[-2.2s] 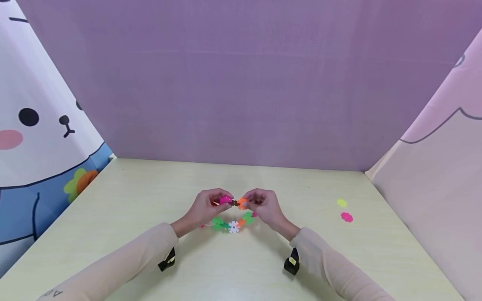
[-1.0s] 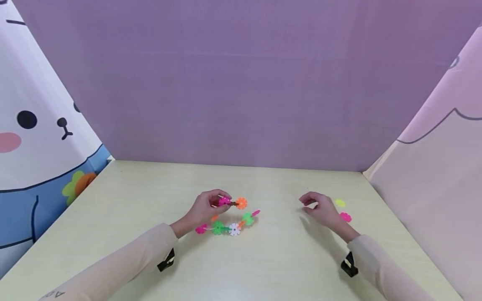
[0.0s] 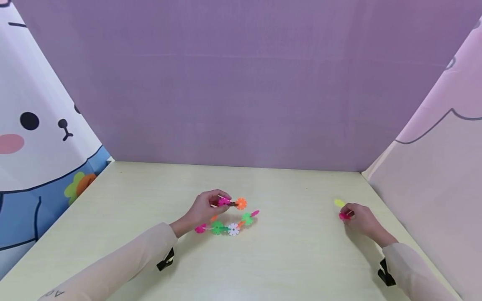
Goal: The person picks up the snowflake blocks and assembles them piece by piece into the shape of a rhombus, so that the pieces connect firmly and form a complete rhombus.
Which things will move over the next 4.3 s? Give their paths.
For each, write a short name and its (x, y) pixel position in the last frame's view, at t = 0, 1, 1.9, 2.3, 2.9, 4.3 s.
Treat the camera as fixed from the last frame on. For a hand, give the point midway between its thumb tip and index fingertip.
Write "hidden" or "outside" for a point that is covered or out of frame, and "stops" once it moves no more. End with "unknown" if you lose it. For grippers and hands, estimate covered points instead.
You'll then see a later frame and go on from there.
pink snowflake block: (344, 216) (330, 210) (272, 204) (257, 203) (251, 203) (250, 203)
right hand: (342, 219) (328, 209) (272, 204) (257, 204) (252, 204) (249, 204)

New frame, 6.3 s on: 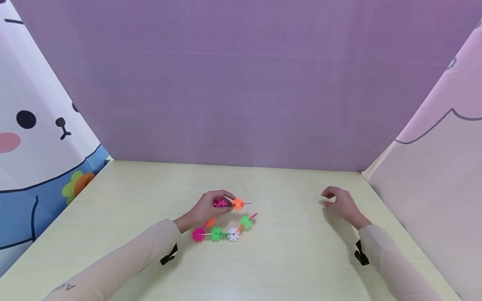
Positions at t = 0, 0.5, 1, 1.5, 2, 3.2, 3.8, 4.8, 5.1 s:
yellow snowflake block: (339, 202) (339, 202) (339, 202) (339, 204) (329, 202) (266, 201) (254, 201) stops
right hand: (323, 199) (336, 204) (337, 204) (339, 203) (329, 198) (266, 199) (255, 199) stops

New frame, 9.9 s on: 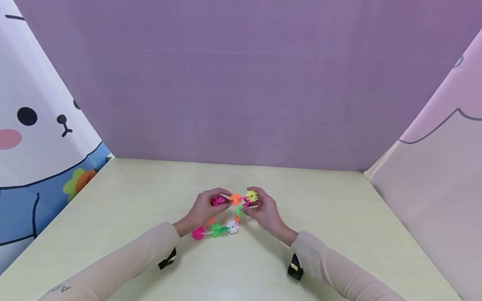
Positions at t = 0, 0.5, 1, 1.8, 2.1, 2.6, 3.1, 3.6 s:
multicolored snowflake block assembly: (217, 230) (218, 231) (217, 231) (222, 224) (224, 223) (237, 219) (239, 215) (241, 216)
orange snowflake block: (236, 199) (236, 200) (236, 200) (234, 191) (233, 190) (233, 185) (232, 187) (231, 191)
pink snowflake block: (244, 197) (244, 198) (244, 198) (241, 188) (240, 186) (237, 179) (235, 182) (234, 186)
yellow snowflake block: (252, 196) (251, 197) (252, 197) (248, 185) (247, 182) (242, 174) (238, 178) (237, 182)
left hand: (230, 202) (230, 202) (230, 203) (229, 195) (229, 193) (229, 190) (227, 191) (227, 194)
right hand: (243, 200) (244, 200) (244, 201) (242, 200) (242, 198) (244, 191) stops

